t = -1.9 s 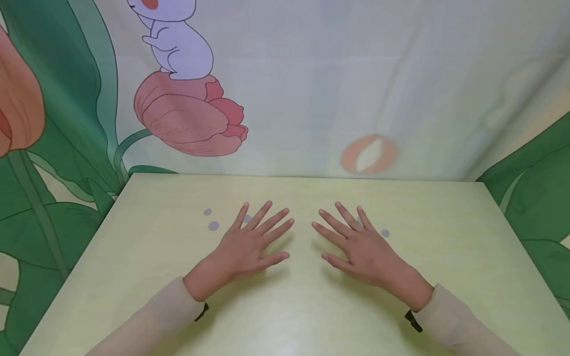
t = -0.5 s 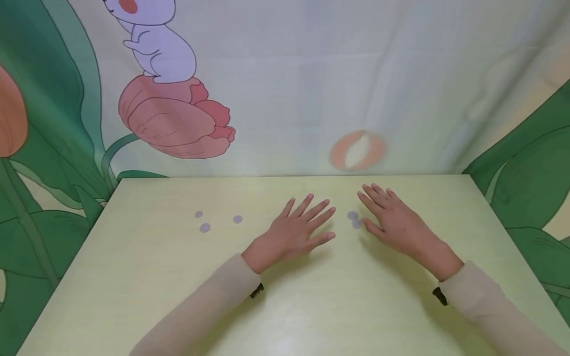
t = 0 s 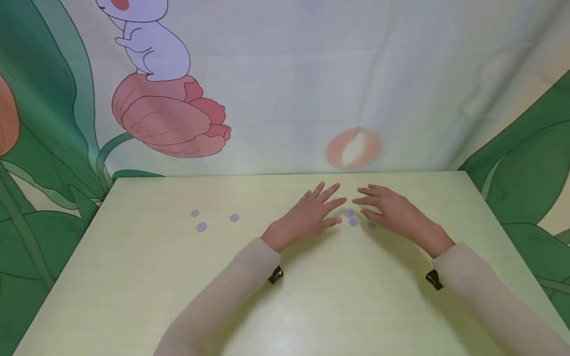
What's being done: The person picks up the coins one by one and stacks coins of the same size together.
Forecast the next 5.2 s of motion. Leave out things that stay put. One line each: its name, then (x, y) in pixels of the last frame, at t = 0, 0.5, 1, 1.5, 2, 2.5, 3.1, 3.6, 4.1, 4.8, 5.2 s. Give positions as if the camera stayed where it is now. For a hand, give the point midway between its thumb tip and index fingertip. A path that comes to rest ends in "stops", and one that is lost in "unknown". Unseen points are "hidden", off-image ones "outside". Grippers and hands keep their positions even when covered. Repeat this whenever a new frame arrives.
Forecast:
large silver coin: (349, 214) (349, 214) (351, 213) (349, 213) (349, 213) (348, 213) (349, 213) (349, 213) (347, 213) (338, 214) (333, 216)
left hand: (330, 206) (332, 204) (334, 206) (333, 207) (333, 208) (333, 209) (334, 208) (333, 208) (331, 210) (324, 211) (320, 212)
right hand: (345, 204) (343, 203) (341, 208) (340, 208) (340, 209) (340, 209) (340, 210) (339, 210) (338, 210) (328, 211) (324, 212)

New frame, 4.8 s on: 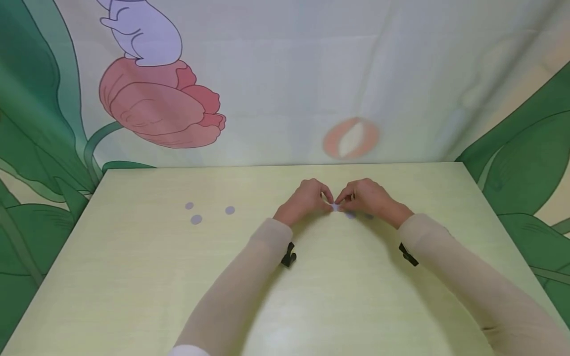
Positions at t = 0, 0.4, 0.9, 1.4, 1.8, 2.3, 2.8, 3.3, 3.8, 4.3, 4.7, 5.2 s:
large silver coin: (336, 207) (331, 209) (326, 211) (323, 212) (317, 213) (310, 217) (303, 221) (295, 226) stops
left hand: (321, 203) (318, 205) (313, 207) (310, 208) (306, 209) (299, 213) (294, 217) (286, 220) (284, 221) (277, 219) (253, 214) (210, 211)
right hand: (326, 203) (322, 205) (317, 207) (313, 208) (309, 209) (302, 213) (297, 217) (290, 221) stops

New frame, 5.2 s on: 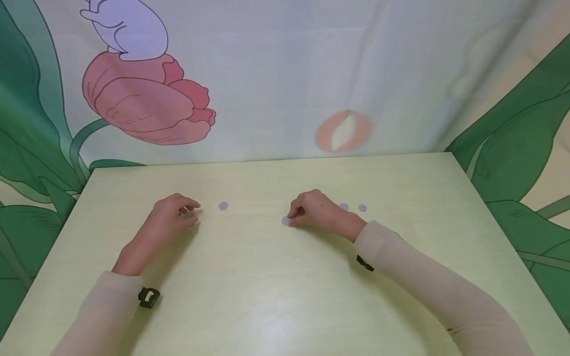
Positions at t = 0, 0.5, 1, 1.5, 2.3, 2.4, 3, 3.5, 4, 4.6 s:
large silver coin: (189, 216) (189, 216) (190, 217) (190, 218) (189, 218) (189, 218) (202, 212) (215, 207) (238, 207) (267, 211)
left hand: (203, 209) (194, 213) (195, 214) (194, 214) (195, 214) (195, 214) (205, 209) (217, 206) (238, 206) (264, 210)

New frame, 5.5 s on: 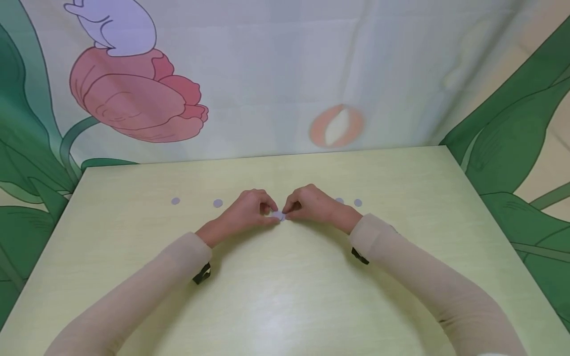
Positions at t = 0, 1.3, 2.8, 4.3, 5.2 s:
right hand: (279, 212) (277, 212) (325, 198) (329, 200) (328, 201)

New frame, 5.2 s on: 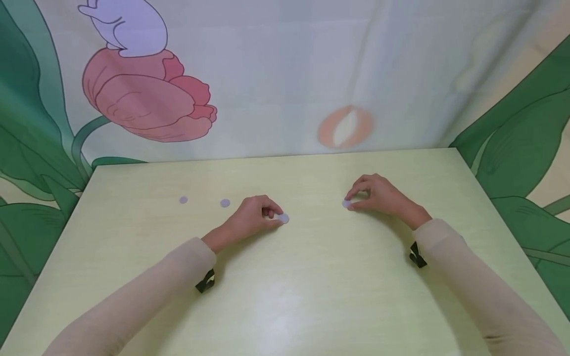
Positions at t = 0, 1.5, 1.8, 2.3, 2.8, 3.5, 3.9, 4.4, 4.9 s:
medium silver coin: (346, 204) (341, 201) (337, 201) (328, 202) (319, 205) (304, 208) (300, 212) stops
right hand: (335, 202) (330, 199) (327, 200) (319, 200) (311, 203) (297, 205) (292, 208) stops

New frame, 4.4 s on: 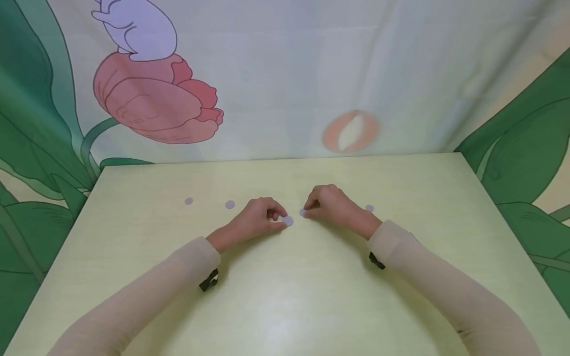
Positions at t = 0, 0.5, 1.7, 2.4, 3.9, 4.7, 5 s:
medium silver coin: (230, 205) (230, 205) hidden (229, 205) (230, 206) (238, 206) (247, 206)
left hand: (280, 217) (280, 218) (252, 211) (230, 203) (231, 204) (237, 204) (246, 204)

